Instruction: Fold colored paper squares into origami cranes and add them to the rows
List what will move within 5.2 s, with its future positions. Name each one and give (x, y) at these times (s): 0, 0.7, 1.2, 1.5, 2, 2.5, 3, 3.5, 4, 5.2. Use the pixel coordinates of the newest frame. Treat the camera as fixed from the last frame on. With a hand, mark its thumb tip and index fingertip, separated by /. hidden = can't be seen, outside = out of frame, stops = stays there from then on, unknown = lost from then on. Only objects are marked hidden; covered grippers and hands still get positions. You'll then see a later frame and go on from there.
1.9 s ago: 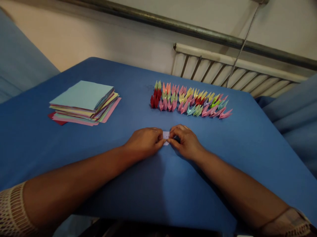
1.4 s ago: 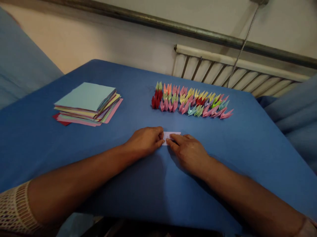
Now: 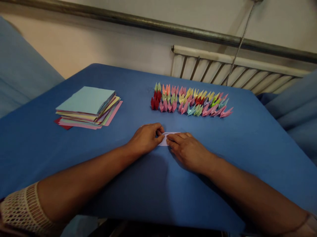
left hand: (164, 136)/(164, 134) (162, 140)/(164, 141) (162, 142)/(165, 143) (163, 145)/(167, 141) (163, 146)/(166, 142) (165, 144)/(166, 142) (161, 136)/(162, 136) (163, 138)/(166, 138) (165, 137)/(165, 133) (167, 134)/(166, 135)
right hand: (171, 150)/(165, 142) (171, 150)/(165, 143) (171, 149)/(165, 144) (171, 145)/(167, 142) (170, 142)/(167, 142) (169, 138)/(168, 138) (167, 134)/(169, 135) (177, 128)/(177, 129) (168, 137)/(170, 130) (169, 134)/(170, 137)

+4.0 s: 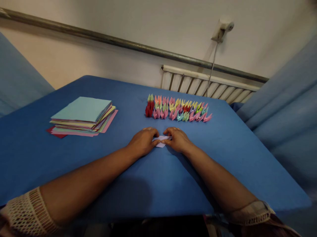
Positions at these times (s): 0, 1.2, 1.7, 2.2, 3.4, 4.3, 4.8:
left hand: (160, 140)/(159, 137) (162, 137)/(160, 138) (159, 137)/(160, 137) (153, 144)/(158, 142) (153, 142)/(151, 143) (157, 140)/(158, 138) (153, 138)/(154, 140)
right hand: (162, 141)/(164, 134) (163, 137)/(164, 140) (164, 137)/(163, 136) (165, 146)/(162, 145) (162, 148)/(157, 146) (162, 150)/(156, 145) (162, 151)/(157, 145)

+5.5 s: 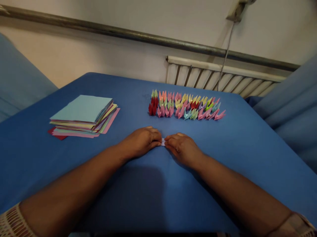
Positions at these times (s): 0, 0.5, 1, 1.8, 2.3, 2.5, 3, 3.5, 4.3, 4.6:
lavender folded origami paper: (163, 142) (163, 143) (164, 142) (165, 143) (168, 132) (169, 133) (169, 138) (166, 141) (166, 144) (165, 146)
left hand: (162, 144)/(163, 145) (163, 142)/(163, 143) (161, 139)/(162, 139) (164, 142)/(162, 142) (168, 131)/(163, 132) (170, 135)/(165, 136) (169, 135)/(165, 138) (168, 134)/(163, 134) (161, 125)/(162, 125) (167, 133)/(164, 137)
right hand: (166, 145)/(164, 146) (167, 143)/(166, 144) (167, 141)/(166, 141) (168, 142)/(167, 136) (167, 130)/(167, 131) (167, 132)/(171, 136) (168, 135)/(170, 138) (162, 141)/(167, 146) (163, 145)/(166, 148) (161, 147)/(166, 150)

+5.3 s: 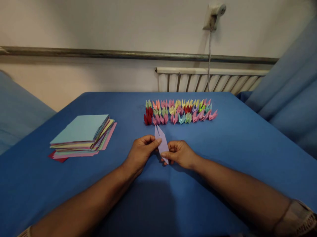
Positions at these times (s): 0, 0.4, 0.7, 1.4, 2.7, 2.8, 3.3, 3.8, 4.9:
lavender folded origami paper: (162, 145) (153, 137) (163, 146) (162, 144) (165, 145) (165, 146) (165, 149) (165, 154) (164, 146)
left hand: (163, 140)/(159, 146) (153, 132)/(149, 138) (164, 141)/(160, 146) (161, 140)/(156, 135) (164, 143)/(161, 144) (164, 143)/(160, 144) (166, 144)/(162, 146) (165, 143)/(161, 144) (165, 143)/(160, 142)
right hand: (158, 155)/(165, 155) (156, 162)/(163, 163) (159, 154)/(164, 156) (166, 146)/(163, 142) (167, 144)/(169, 144) (167, 143)/(170, 144) (167, 143)/(171, 148) (165, 148)/(170, 150) (166, 143)/(169, 145)

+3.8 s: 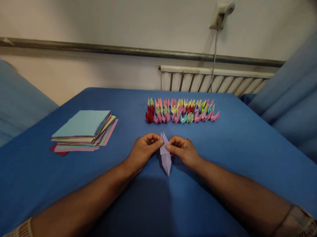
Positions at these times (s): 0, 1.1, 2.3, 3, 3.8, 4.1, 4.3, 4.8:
lavender folded origami paper: (165, 153) (165, 145) (163, 139) (166, 142) (167, 141) (166, 137) (165, 134) (166, 138)
right hand: (166, 146)/(170, 149) (167, 141)/(170, 144) (167, 143)/(169, 141) (169, 142)/(173, 139) (169, 143)/(168, 141) (169, 144)/(168, 142) (169, 142)/(168, 143) (168, 140)/(172, 144)

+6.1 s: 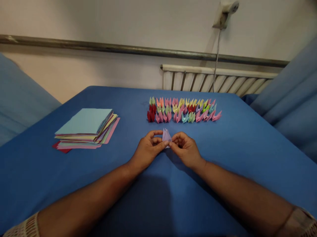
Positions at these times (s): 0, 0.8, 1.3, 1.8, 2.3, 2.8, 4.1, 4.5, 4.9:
lavender folded origami paper: (166, 139) (167, 139) (168, 140) (168, 143) (169, 147) (169, 145) (169, 143) (169, 144) (171, 146)
left hand: (169, 141)/(164, 134) (169, 141)/(166, 147) (171, 142)/(166, 145) (172, 146)/(170, 146) (172, 150)/(170, 149) (171, 146)/(168, 145) (171, 145)/(167, 144) (171, 145)/(169, 146) (172, 145)/(169, 151)
right hand: (168, 143)/(172, 142) (169, 141)/(173, 145) (171, 142)/(173, 146) (173, 143)/(173, 141) (172, 144)/(174, 143) (174, 143)/(178, 141) (179, 134)/(178, 140) (173, 141)/(176, 143) (178, 134)/(177, 144)

